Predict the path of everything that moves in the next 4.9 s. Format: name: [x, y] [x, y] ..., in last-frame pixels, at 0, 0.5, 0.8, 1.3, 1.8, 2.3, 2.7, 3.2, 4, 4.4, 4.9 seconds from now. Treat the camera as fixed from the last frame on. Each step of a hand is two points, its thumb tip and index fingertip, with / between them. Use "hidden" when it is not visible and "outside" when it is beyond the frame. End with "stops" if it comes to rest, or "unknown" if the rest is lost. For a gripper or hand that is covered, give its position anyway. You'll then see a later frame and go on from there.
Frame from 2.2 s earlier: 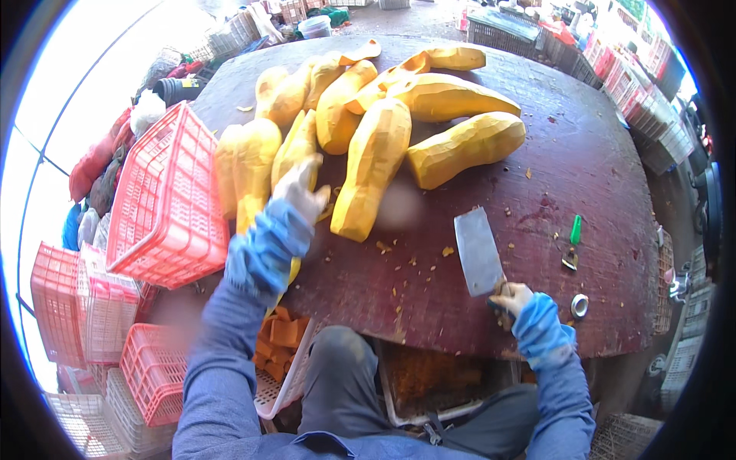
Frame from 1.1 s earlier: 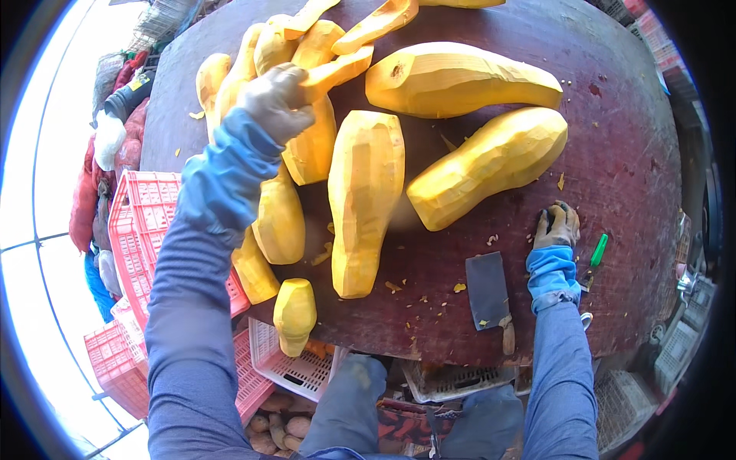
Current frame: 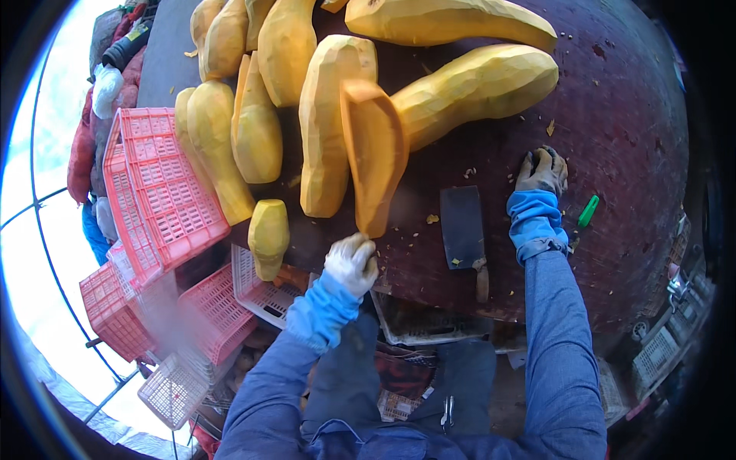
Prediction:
long hollowed squash slice: [374, 155] [368, 221] stops
scoop-shaped squash slice: [333, 5] [333, 5] [333, 5] outside [379, 120] [424, 240] stops
thin curved squash slice: outside outside outside outside outside outside outside outside [264, 70] [272, 98] [270, 87]
left hand: [375, 258]/[373, 244] [336, 177]/[319, 157] [335, 33]/[321, 9] [362, 9]/[339, 4] [324, 176]/[321, 151] [386, 268]/[377, 244] outside outside [238, 162]/[222, 133] [293, 162]/[267, 135] [284, 148]/[275, 135]
right hand: [530, 158]/[539, 152] [530, 162]/[539, 158] [530, 167]/[539, 161] [531, 173]/[539, 165] [530, 169]/[539, 161] [532, 166]/[539, 158] [531, 167]/[538, 160] [528, 172]/[535, 163] [535, 164]/[542, 159] [533, 157]/[543, 153] [529, 157]/[540, 149]

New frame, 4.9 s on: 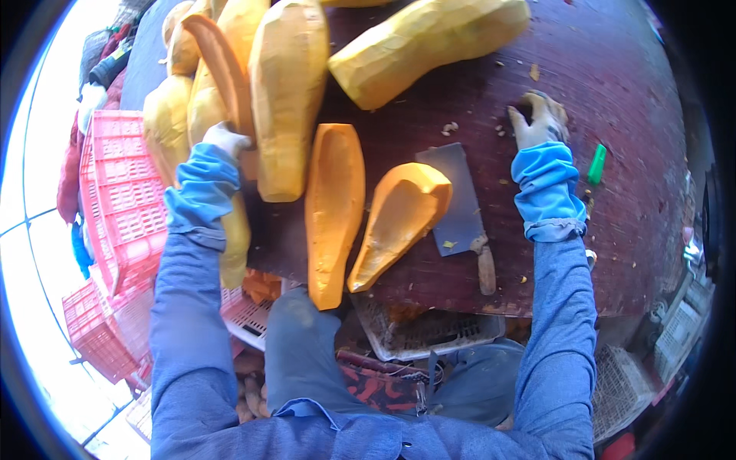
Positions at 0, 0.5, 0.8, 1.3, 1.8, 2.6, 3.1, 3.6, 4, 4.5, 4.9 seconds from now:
steel cleaver: [457, 205] [451, 201] [463, 206] [527, 235] [212, 338] [241, 313] [235, 308] [218, 328] [231, 316] [295, 303] [487, 285]
long hollowed squash slice: [333, 213] [333, 213] [333, 213] [333, 213] [333, 213] [333, 213] [333, 213] [333, 213] [333, 213] [333, 213] [341, 186]
thin curved squash slice: [224, 78] [225, 111] [171, 202] [206, 343] [240, 326] [252, 342] [244, 345] [241, 325] [238, 331] hidden hidden
left hand: [243, 143]/[235, 132] [242, 148]/[243, 139] [196, 220]/[213, 201] [235, 361]/[237, 337] [272, 356]/[264, 344] [265, 355]/[256, 340] [249, 355]/[249, 333] [257, 339]/[253, 329] [251, 339]/[246, 331] [254, 308]/[242, 291] [363, 263]/[340, 243]
right hand: [513, 109]/[523, 100] [471, 260]/[487, 237] [478, 251]/[493, 227] [480, 285]/[498, 273] [245, 357]/[240, 353] [275, 332]/[276, 323] [276, 334]/[273, 323] [258, 352]/[255, 345] [271, 339]/[270, 330] [324, 350]/[332, 349] [432, 331]/[443, 336]

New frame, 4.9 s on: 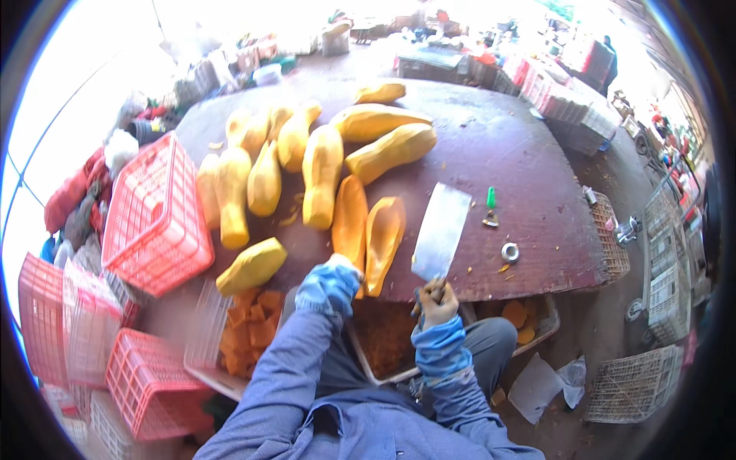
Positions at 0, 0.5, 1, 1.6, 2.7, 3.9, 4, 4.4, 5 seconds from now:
steel cleaver: [440, 233] [437, 243] [349, 217] [199, 316] [220, 355] [462, 239] [463, 241] [414, 224] [211, 328]
long hollowed squash slice: [350, 224] [350, 233] [275, 273] [202, 375] [221, 370] hidden hidden hidden hidden
scoop-shaped squash slice: [384, 242] [384, 242] [384, 242] [384, 242] [384, 242] [387, 234] [391, 232] [350, 231] [193, 353]
left hand: [360, 280]/[341, 272] [352, 260]/[352, 262] [270, 337]/[275, 311] [224, 428]/[223, 404] [229, 380]/[233, 367] [385, 278]/[372, 274] [381, 277]/[373, 276] [330, 287]/[335, 273] [209, 402]/[211, 384]
right hand: [419, 289]/[427, 291] [418, 294]/[425, 296] [357, 288]/[367, 279] [244, 339]/[246, 331] [263, 365]/[263, 357] [435, 296]/[443, 297] [434, 298]/[440, 299] [408, 296]/[415, 293] [252, 339]/[249, 330]

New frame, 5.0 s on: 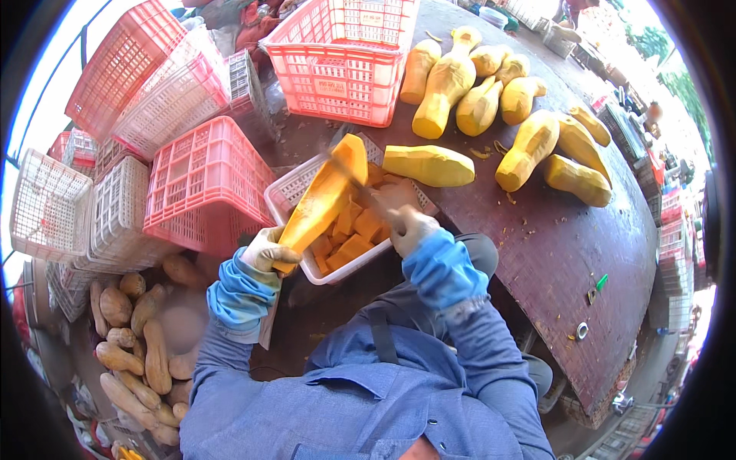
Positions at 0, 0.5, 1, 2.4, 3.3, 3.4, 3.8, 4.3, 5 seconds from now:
steel cleaver: [359, 186] [363, 219] [524, 189] [560, 272] stops
scoop-shaped squash slice: [324, 198] [330, 219] hidden hidden hidden hidden hidden hidden hidden
white basket of squash chunks: [348, 213] [348, 213] [348, 213] [348, 213] [341, 224] [336, 226] [347, 223] [345, 241] [336, 243]
left hand: [297, 259]/[307, 239] [322, 246]/[332, 224] [330, 231]/[324, 222] [355, 229]/[346, 205] [285, 272]/[283, 269] [285, 273]/[282, 271] [301, 267]/[293, 259] [265, 277]/[268, 274] [255, 286]/[259, 286]
right hand: [397, 229]/[402, 220] [390, 248]/[395, 239] [504, 244]/[508, 244] [557, 299]/[564, 296] [534, 303]/[538, 296] [534, 302]/[539, 295] [413, 273]/[422, 259] [381, 286]/[390, 289] [409, 228]/[416, 220]

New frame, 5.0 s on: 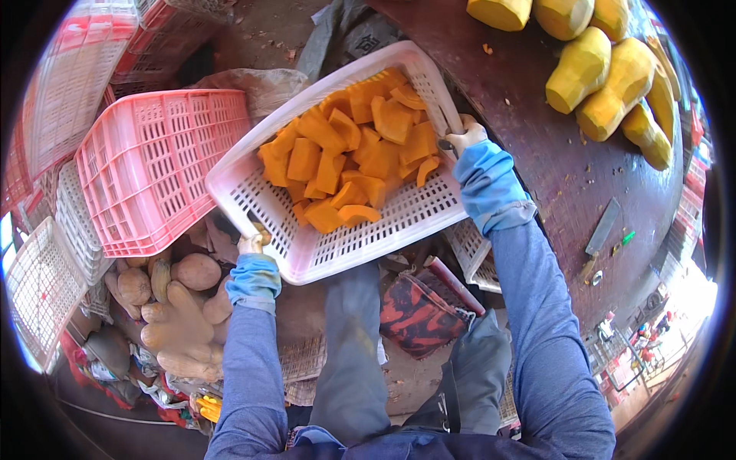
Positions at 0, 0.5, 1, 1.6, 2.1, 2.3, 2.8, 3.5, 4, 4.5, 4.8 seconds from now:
white basket of squash chunks: [343, 163] [331, 221] [368, 297] [502, 385] [496, 434] [479, 438] [510, 458] [574, 422] [597, 408] [616, 394] [620, 389]
left hand: [255, 235]/[259, 228] [235, 305]/[238, 294] [212, 312]/[215, 303] [294, 373]/[306, 343] [548, 421]/[552, 406] [536, 428]/[540, 416] [553, 441]/[555, 433] [606, 402]/[606, 392] [616, 391]/[618, 382] [631, 386]/[633, 378] [630, 384]/[633, 377]
right hand: [442, 138]/[450, 122] [437, 218]/[443, 187] [509, 419]/[545, 367] [507, 436]/[514, 423] [444, 459]/[441, 458] [421, 459]/[420, 458] outside [531, 454]/[531, 452] [570, 434]/[572, 431] [596, 412]/[598, 409] [605, 406]/[606, 402]

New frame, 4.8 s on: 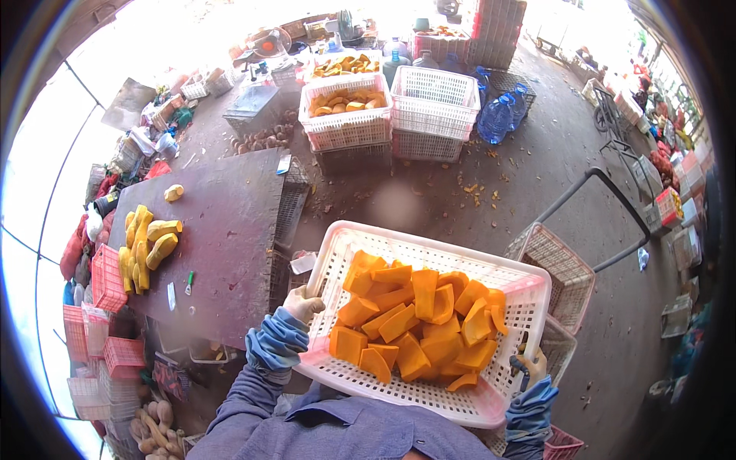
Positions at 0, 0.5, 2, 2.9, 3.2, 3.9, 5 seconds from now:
white basket of squash chunks: [423, 319] [456, 255] [413, 61] [388, 44] [386, 43] [377, 39] [374, 42]
left hand: [322, 306]/[324, 294] [356, 258]/[356, 253] [364, 92]/[374, 99] [350, 89]/[364, 94] [347, 97]/[359, 103] [349, 85]/[350, 96] [337, 94]/[344, 101]
right hand: [518, 358]/[521, 347] [551, 272]/[553, 265] [448, 18]/[454, 21] [399, 1]/[407, 5] outside/[398, 5] [372, 1]/[382, 5] [363, 3]/[371, 7]

